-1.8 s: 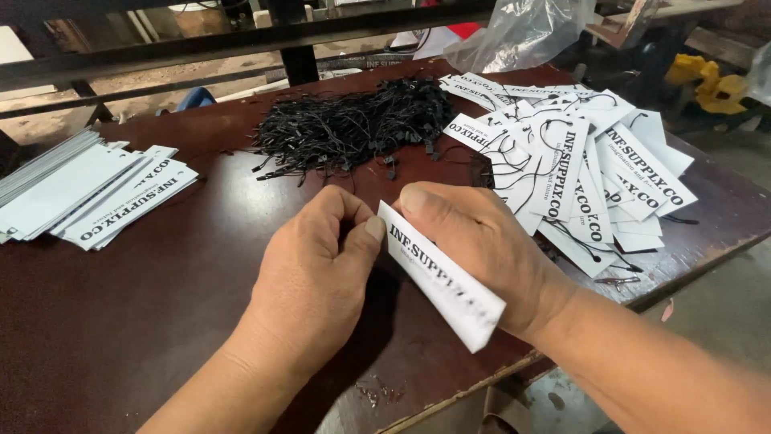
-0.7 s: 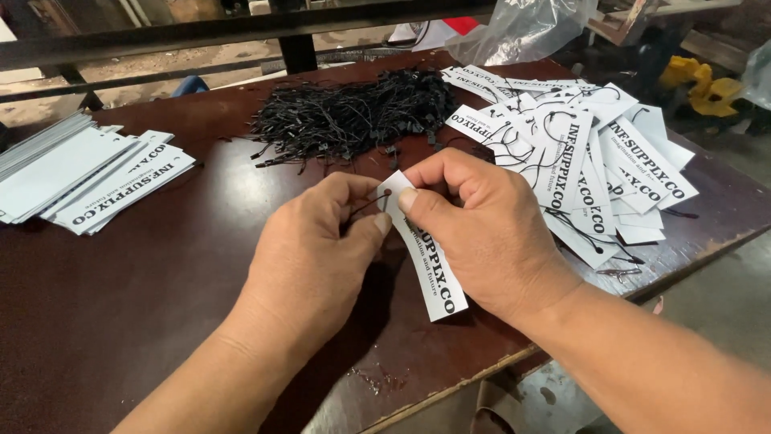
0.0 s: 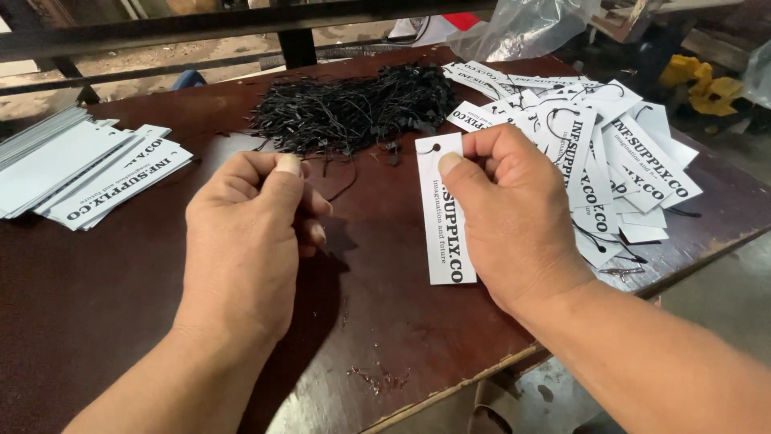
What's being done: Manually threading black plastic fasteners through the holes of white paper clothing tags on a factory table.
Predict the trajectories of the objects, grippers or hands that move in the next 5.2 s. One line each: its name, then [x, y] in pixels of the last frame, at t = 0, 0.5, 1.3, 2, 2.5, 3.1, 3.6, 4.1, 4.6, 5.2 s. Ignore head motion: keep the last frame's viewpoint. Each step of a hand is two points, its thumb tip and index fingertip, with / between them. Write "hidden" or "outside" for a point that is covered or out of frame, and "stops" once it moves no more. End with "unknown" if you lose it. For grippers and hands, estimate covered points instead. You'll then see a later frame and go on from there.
white paper clothing tag: [447, 210] [517, 148] [574, 146] [628, 144] stops
black plastic string fastener: [418, 152] [495, 96] hidden hidden hidden hidden hidden hidden hidden hidden
black plastic string fastener: hidden hidden hidden hidden hidden [449, 110] [538, 98] [533, 122] [462, 203] [384, 196]
left hand: [291, 160]/[299, 177] [338, 185]/[344, 196] [370, 207]/[381, 224] [364, 201]/[377, 217] [360, 202]/[372, 217] [419, 133]/[430, 126] [369, 97]/[381, 106] [342, 89]/[347, 96] [353, 98]/[366, 102] [373, 197]/[371, 192]
right hand: [448, 161]/[454, 172] [523, 98]/[534, 105] [574, 83]/[553, 68] [390, 158]/[411, 160] [448, 122]/[445, 131] [469, 103]/[458, 98] [563, 109]/[550, 95] [552, 133]/[539, 124] [468, 167]/[454, 165] [382, 198]/[374, 189]

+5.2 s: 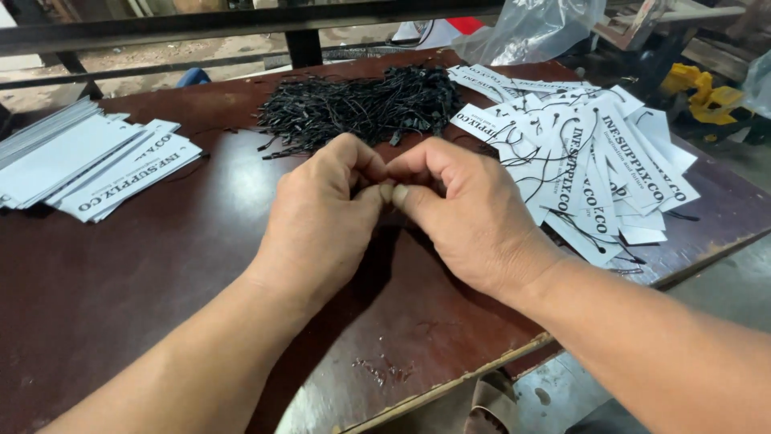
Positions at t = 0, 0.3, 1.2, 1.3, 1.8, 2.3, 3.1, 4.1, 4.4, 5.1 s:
white paper clothing tag: [130, 176] [130, 176] [130, 176] [130, 176] [138, 159] [98, 144] [367, 158] [387, 201] [391, 209] [412, 233]
black plastic string fastener: [393, 190] [391, 195] [390, 183] [412, 182] [411, 188] [411, 188] [419, 180] [418, 170] [414, 168] [405, 174]
left hand: [381, 191]/[380, 186] [381, 183]/[382, 169] [374, 172]/[383, 157] [347, 153]/[352, 139] [140, 173]/[101, 171] [94, 135]/[61, 177] [359, 157]/[373, 122] [403, 202]/[431, 154] [403, 169]/[427, 169] [398, 175]/[401, 185]
right hand: [391, 192]/[383, 183] [396, 200]/[393, 201] [398, 186]/[409, 196] [431, 162]/[430, 173] [432, 164]/[430, 175] [430, 165]/[431, 176] [432, 159]/[432, 171] [428, 161]/[427, 177] [420, 164]/[423, 182] [412, 173]/[410, 191]

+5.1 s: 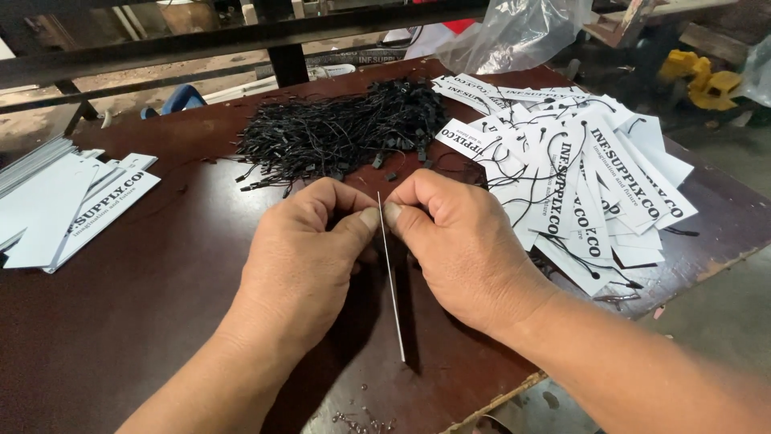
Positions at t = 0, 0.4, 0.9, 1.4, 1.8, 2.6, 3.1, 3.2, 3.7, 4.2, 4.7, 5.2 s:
white paper clothing tag: [392, 275] [408, 274] [416, 272] [409, 263] [415, 258] [417, 231] [434, 190] [429, 181] [461, 170] [568, 137] [560, 158] [560, 158]
black plastic string fastener: [382, 211] [384, 210] [371, 216] [371, 209] [364, 196] [389, 177] [424, 144] [428, 136] [470, 148] [506, 149] [546, 150] [546, 150]
left hand: [375, 213]/[378, 224] [372, 211]/[374, 231] [366, 211]/[370, 231] [355, 204]/[359, 230] [334, 192]/[340, 208] [252, 168]/[273, 169] [274, 172]/[264, 184] [308, 186]/[296, 192] [304, 175]/[315, 177] [283, 167]/[279, 177] [308, 194]/[316, 198] [345, 219]/[354, 222]
right hand: [390, 209]/[389, 228] [396, 203]/[394, 235] [381, 216]/[393, 238] [395, 209]/[402, 232] [407, 210]/[392, 207] [418, 200]/[411, 189] [433, 195]/[449, 137] [431, 188]/[457, 128] [452, 146]/[483, 118] [572, 105]/[605, 44] [428, 171]/[427, 158] [436, 172]/[437, 177]

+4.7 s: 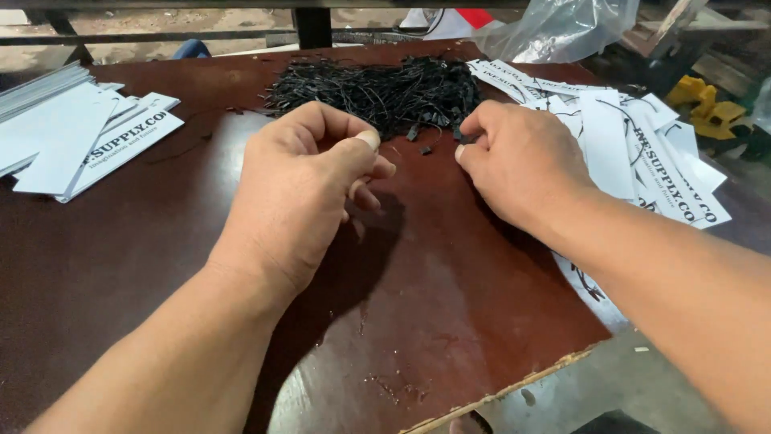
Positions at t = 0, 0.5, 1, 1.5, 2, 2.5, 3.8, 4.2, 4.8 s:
black plastic string fastener: hidden hidden [485, 147] [490, 143] [570, 114] [589, 107] [440, 178] [429, 191] [434, 194]
left hand: [366, 149]/[372, 154] [399, 180]/[407, 186] [405, 184]/[415, 187] [463, 152]/[451, 84] [430, 107]/[439, 119] [375, 99]/[388, 110] [439, 166]/[442, 156] [392, 125]/[399, 132] [93, 115]/[49, 102]
right hand: [469, 149]/[466, 137] [476, 152]/[474, 158] [526, 133]/[506, 136] [504, 115]/[496, 105] [583, 114]/[582, 103] [607, 104]/[605, 91] [440, 192]/[439, 195] [440, 181]/[445, 195] [448, 180]/[450, 199]

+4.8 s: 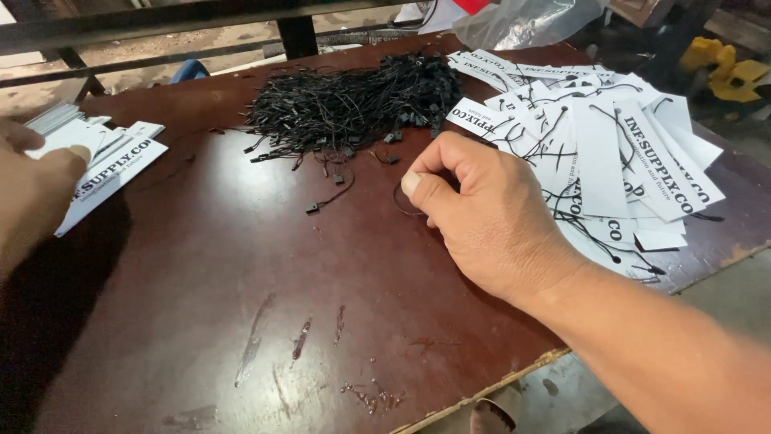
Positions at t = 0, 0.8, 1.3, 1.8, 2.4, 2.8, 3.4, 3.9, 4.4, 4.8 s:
white paper clothing tag: hidden [55, 140] [278, 147] [408, 197] [404, 214] [411, 218] [401, 225] [422, 229] [413, 236] [428, 237]
black plastic string fastener: [401, 198] [404, 197] [407, 193] [421, 180] [425, 168] [428, 162] [424, 165] stops
left hand: [83, 148]/[42, 140] [35, 168]/[22, 172] [257, 137]/[261, 136] [408, 186]/[430, 170] [397, 206]/[431, 159] [414, 207]/[442, 166] [418, 170]/[442, 170] [412, 175]/[428, 178] [404, 170]/[405, 180] [407, 166]/[415, 182]
right hand: [415, 182]/[417, 201] [417, 181]/[421, 202] [424, 176]/[423, 194] [430, 166]/[431, 185] [438, 165]/[435, 178] [442, 163]/[442, 177] [428, 167]/[433, 183] [433, 168]/[430, 186] [424, 172]/[415, 189] [422, 163]/[422, 188]

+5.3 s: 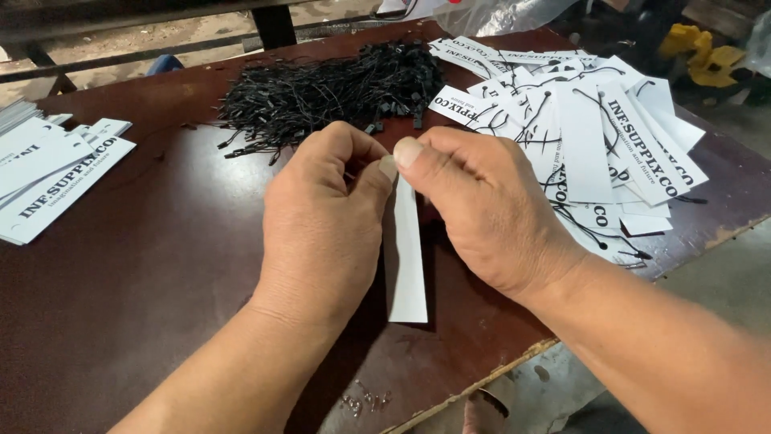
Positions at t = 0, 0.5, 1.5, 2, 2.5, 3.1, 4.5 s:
white paper clothing tag: [407, 241] [422, 219] [427, 180] [416, 163] [454, 109] [612, 23] hidden
black plastic string fastener: [391, 159] [382, 161] [411, 128] [413, 107] [457, 55] outside hidden
left hand: [385, 164]/[384, 177] [360, 154]/[359, 170] [295, 118]/[288, 129] [360, 171]/[352, 193] [361, 160]/[358, 181] [384, 180]/[393, 201] [330, 138]/[347, 142]
right hand: [403, 146]/[446, 199] [406, 172]/[407, 188] [427, 157]/[416, 150] [419, 167]/[410, 129] [441, 127]/[457, 71] [603, 2]/outside [458, 132]/[461, 129]

